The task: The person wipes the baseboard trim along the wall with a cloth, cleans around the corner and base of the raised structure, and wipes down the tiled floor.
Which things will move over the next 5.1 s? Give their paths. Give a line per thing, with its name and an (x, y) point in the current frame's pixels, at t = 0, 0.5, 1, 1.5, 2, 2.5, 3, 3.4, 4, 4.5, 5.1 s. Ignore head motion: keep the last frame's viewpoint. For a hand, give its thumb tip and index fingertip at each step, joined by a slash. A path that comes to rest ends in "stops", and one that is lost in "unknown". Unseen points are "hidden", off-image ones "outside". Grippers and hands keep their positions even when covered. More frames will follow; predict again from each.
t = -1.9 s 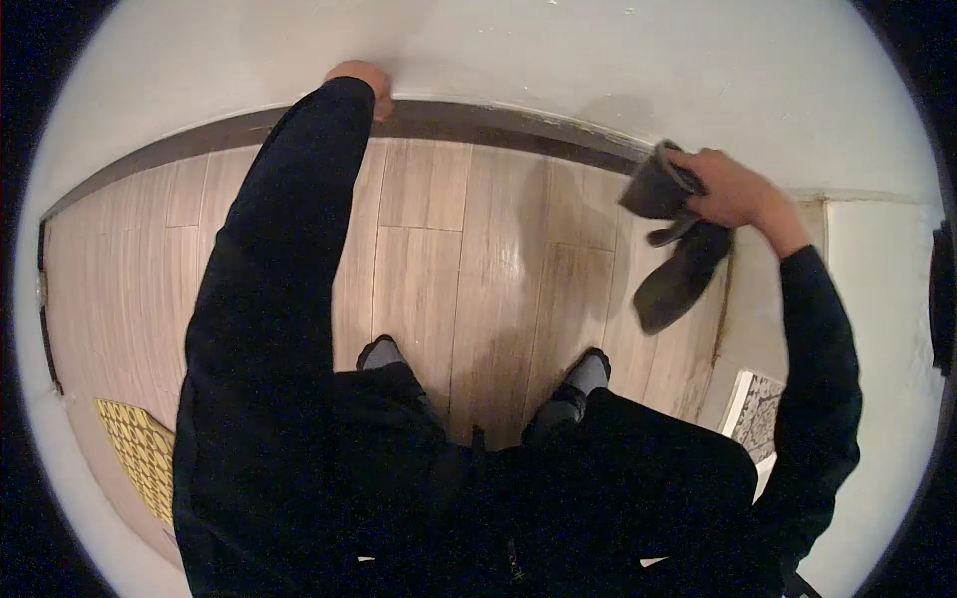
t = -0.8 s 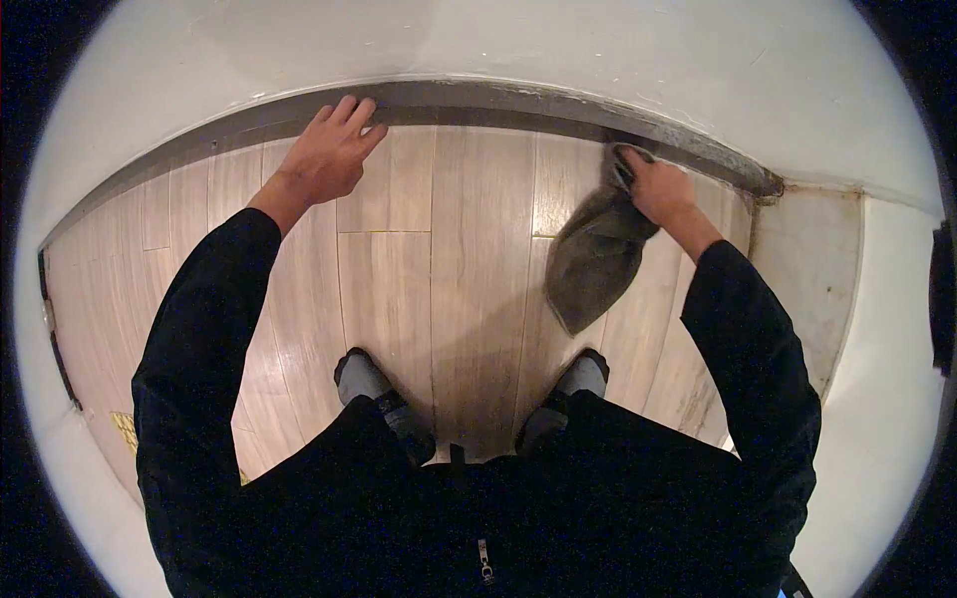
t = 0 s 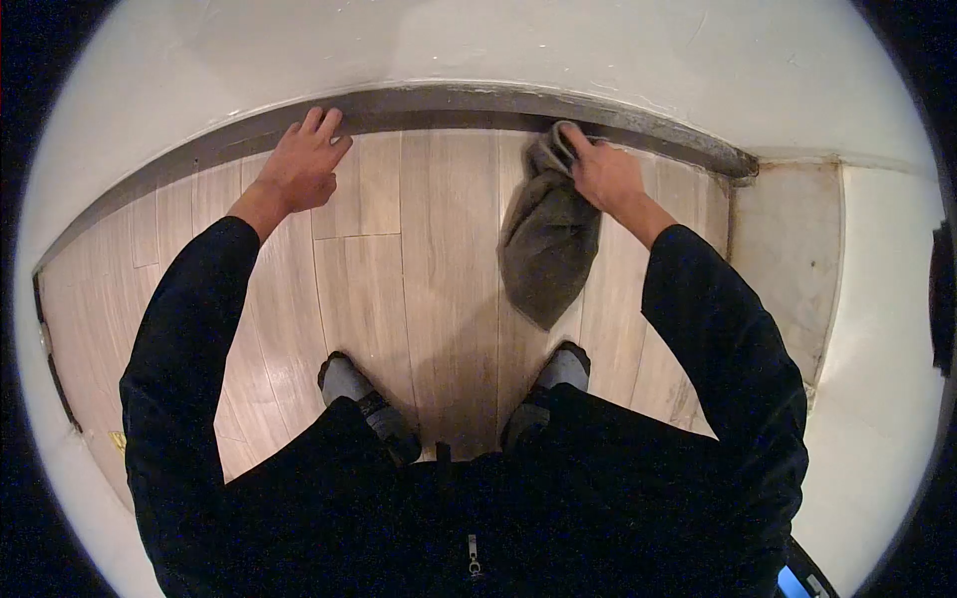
dark gray cloth: (549, 232) (542, 234) (563, 233) (555, 227) (605, 225) (602, 232) (595, 235) (571, 233) (573, 223) (602, 211) (609, 211)
left hand: (322, 177)/(342, 141) (324, 180)/(343, 140) (326, 183)/(347, 139) (324, 181)/(349, 136) (321, 186)/(350, 138) (323, 189)/(350, 141) (323, 189)/(350, 139) (325, 194)/(347, 146) (320, 201)/(343, 152) stops
right hand: (578, 164)/(568, 127) (536, 157)/(556, 138) (602, 169)/(603, 142) (558, 155)/(553, 121) (663, 170)/(646, 137) (623, 171)/(613, 139) (614, 177)/(626, 151) (564, 173)/(550, 140) (591, 171)/(571, 129) (652, 164)/(650, 137) (670, 171)/(672, 143)

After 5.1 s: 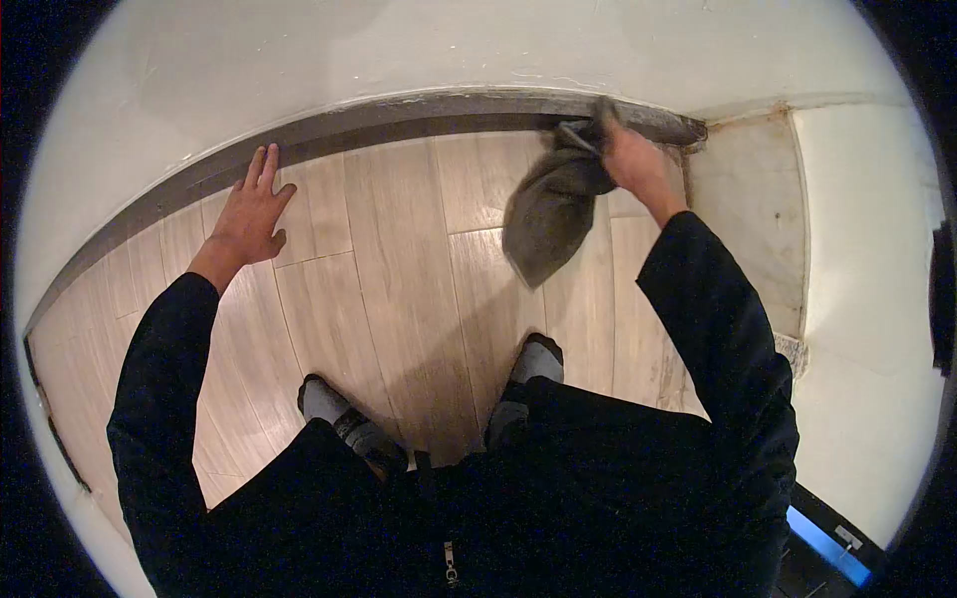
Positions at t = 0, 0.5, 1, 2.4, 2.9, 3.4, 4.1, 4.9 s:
dark gray cloth: (555, 197) (568, 193) (444, 172) (575, 256) (572, 245) (570, 271) (649, 185) (616, 197)
left hand: (275, 234)/(288, 185) (278, 232)/(290, 182) (280, 236)/(283, 192) (474, 259)/(448, 248) (564, 238)/(546, 208) (504, 284)/(492, 261) (393, 349)/(443, 296) (398, 343)/(448, 296)
right hand: (609, 147)/(608, 119) (578, 159)/(578, 131) (463, 150)/(435, 111) (671, 231)/(643, 194) (612, 258)/(607, 181) (581, 214)/(591, 191) (674, 136)/(695, 127) (609, 124)/(618, 106)

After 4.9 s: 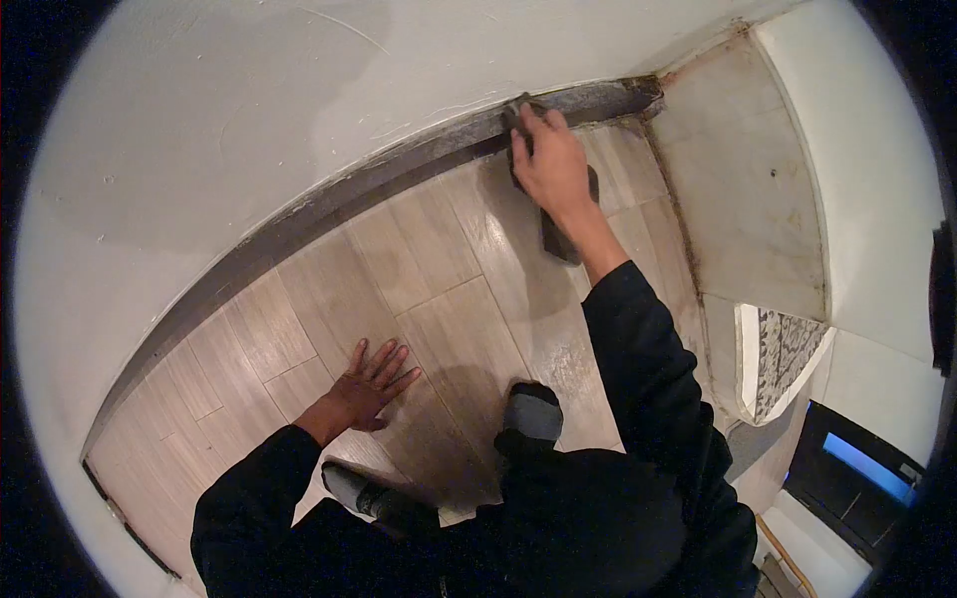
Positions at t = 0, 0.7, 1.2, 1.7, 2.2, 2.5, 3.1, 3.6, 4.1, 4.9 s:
dark gray cloth: (556, 221) (600, 201) (617, 208) (552, 270) (531, 342) (524, 340) (566, 301) (591, 203) (578, 179) (532, 205)
left hand: (386, 425)/(417, 372) (384, 426)/(418, 370) (386, 425)/(416, 371) (386, 426)/(417, 370) (501, 354)/(504, 309) (444, 325)/(441, 315) (446, 335)/(430, 338) (405, 423)/(394, 414) (412, 410)/(395, 409) (413, 407)/(393, 408)
right hand: (519, 136)/(526, 106) (534, 152)/(524, 116) (644, 143)/(655, 138) (523, 244)/(509, 226) (530, 311)/(493, 266) (540, 304)/(500, 269) (591, 239)/(569, 208) (650, 138)/(660, 130) (627, 110)/(633, 101) (575, 126)/(597, 114)

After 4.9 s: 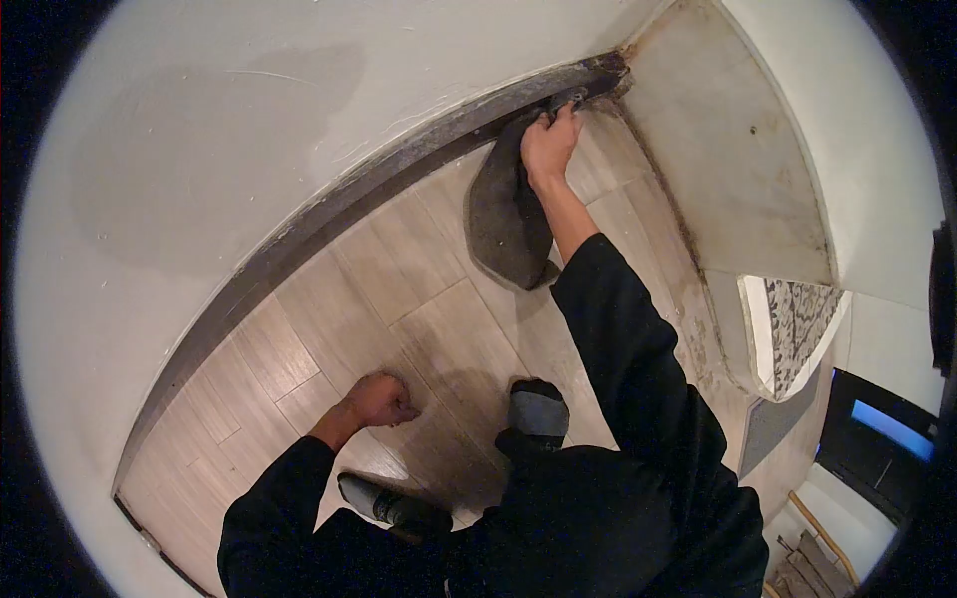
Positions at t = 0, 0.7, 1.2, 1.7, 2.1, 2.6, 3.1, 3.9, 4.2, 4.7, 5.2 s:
dark gray cloth: (508, 202) (516, 168) (520, 201) (575, 179) (572, 182) (504, 219) (474, 219) (370, 363) (307, 328) (307, 321) (320, 330)
left hand: (416, 413)/(397, 416) (418, 413)/(396, 417) (418, 412)/(396, 418) (416, 412)/(394, 420) (416, 413)/(396, 418) (416, 414)/(394, 419) (414, 413)/(395, 410) (349, 321)/(340, 297) (238, 307)/(218, 304) (331, 257)/(316, 228) (247, 300)/(220, 301)
right hand: (540, 115)/(561, 99) (580, 104)/(582, 97) (581, 121)/(600, 96) (585, 101)/(579, 70) (585, 110)/(580, 76) (416, 202)/(403, 163) (455, 162)/(457, 118) (367, 334)/(345, 306) (468, 292)/(455, 275) (475, 389)/(466, 382) (517, 394)/(504, 386)

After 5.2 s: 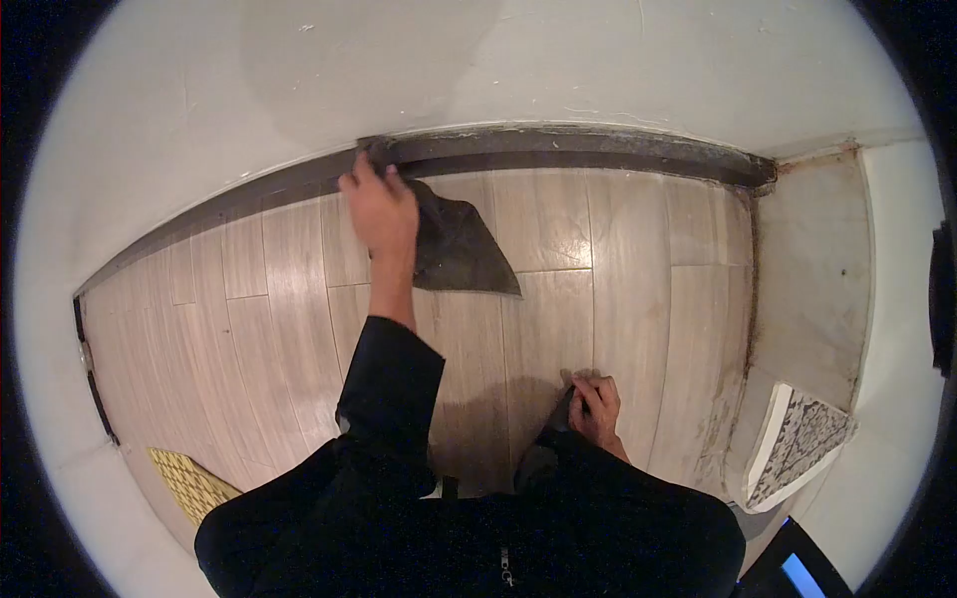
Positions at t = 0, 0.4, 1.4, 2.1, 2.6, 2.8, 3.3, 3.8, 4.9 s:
dark gray cloth: (446, 239) (525, 226) (548, 239) (490, 232) (507, 222) (565, 231) (648, 282) (643, 217) (703, 186)
left hand: (389, 169)/(357, 154) (606, 238)/(625, 208) (524, 191)/(510, 162) (506, 186)/(495, 148) (579, 188)/(569, 144) (642, 253)/(660, 234) (656, 250)/(652, 244) (547, 236)/(538, 219) (554, 233)/(547, 215)
right hand: (580, 392)/(578, 379) (582, 391)/(578, 375) (583, 387)/(580, 372) (583, 385)/(578, 370) (581, 384)/(575, 368) (582, 388)/(577, 369) (628, 315)/(666, 286) (678, 190)/(694, 171) (691, 199)/(693, 153)

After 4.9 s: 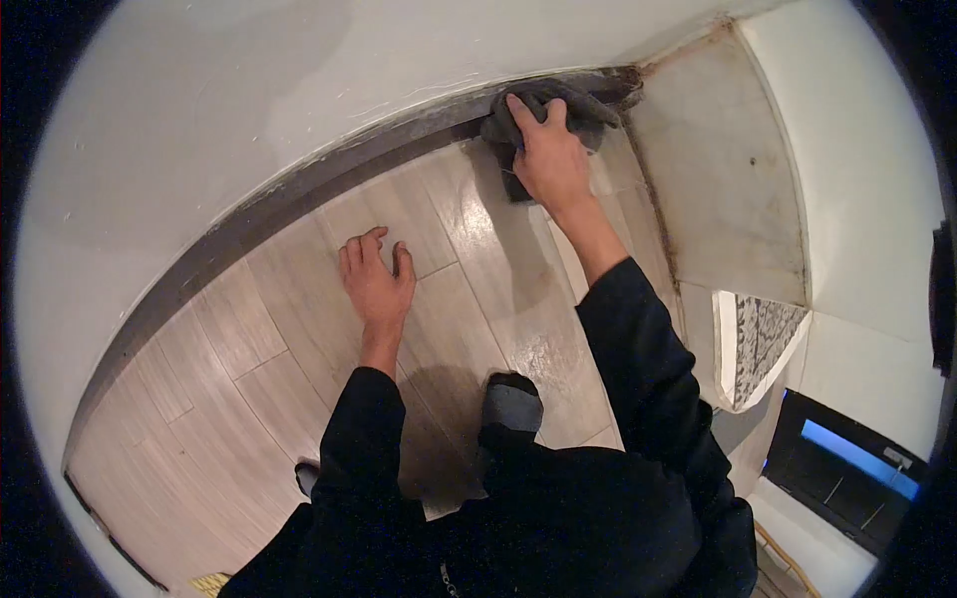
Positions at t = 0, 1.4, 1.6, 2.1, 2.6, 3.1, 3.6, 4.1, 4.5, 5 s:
dark gray cloth: (546, 127) (569, 185) (641, 197) (850, 235) (895, 273) (894, 382) (870, 257) (886, 287) hidden (886, 122)
left hand: (399, 245)/(384, 231) (397, 247)/(381, 232) (398, 248)/(382, 233) (402, 257)/(389, 243) (399, 266)/(389, 251) (453, 244)/(458, 224) (822, 134)/(834, 132) (664, 197)/(668, 198) (651, 187)/(656, 191) (645, 126)/(651, 120)
right hand: (536, 146)/(521, 96) (590, 170)/(599, 146) (679, 195)/(706, 178) (884, 266)/(902, 288) unknown

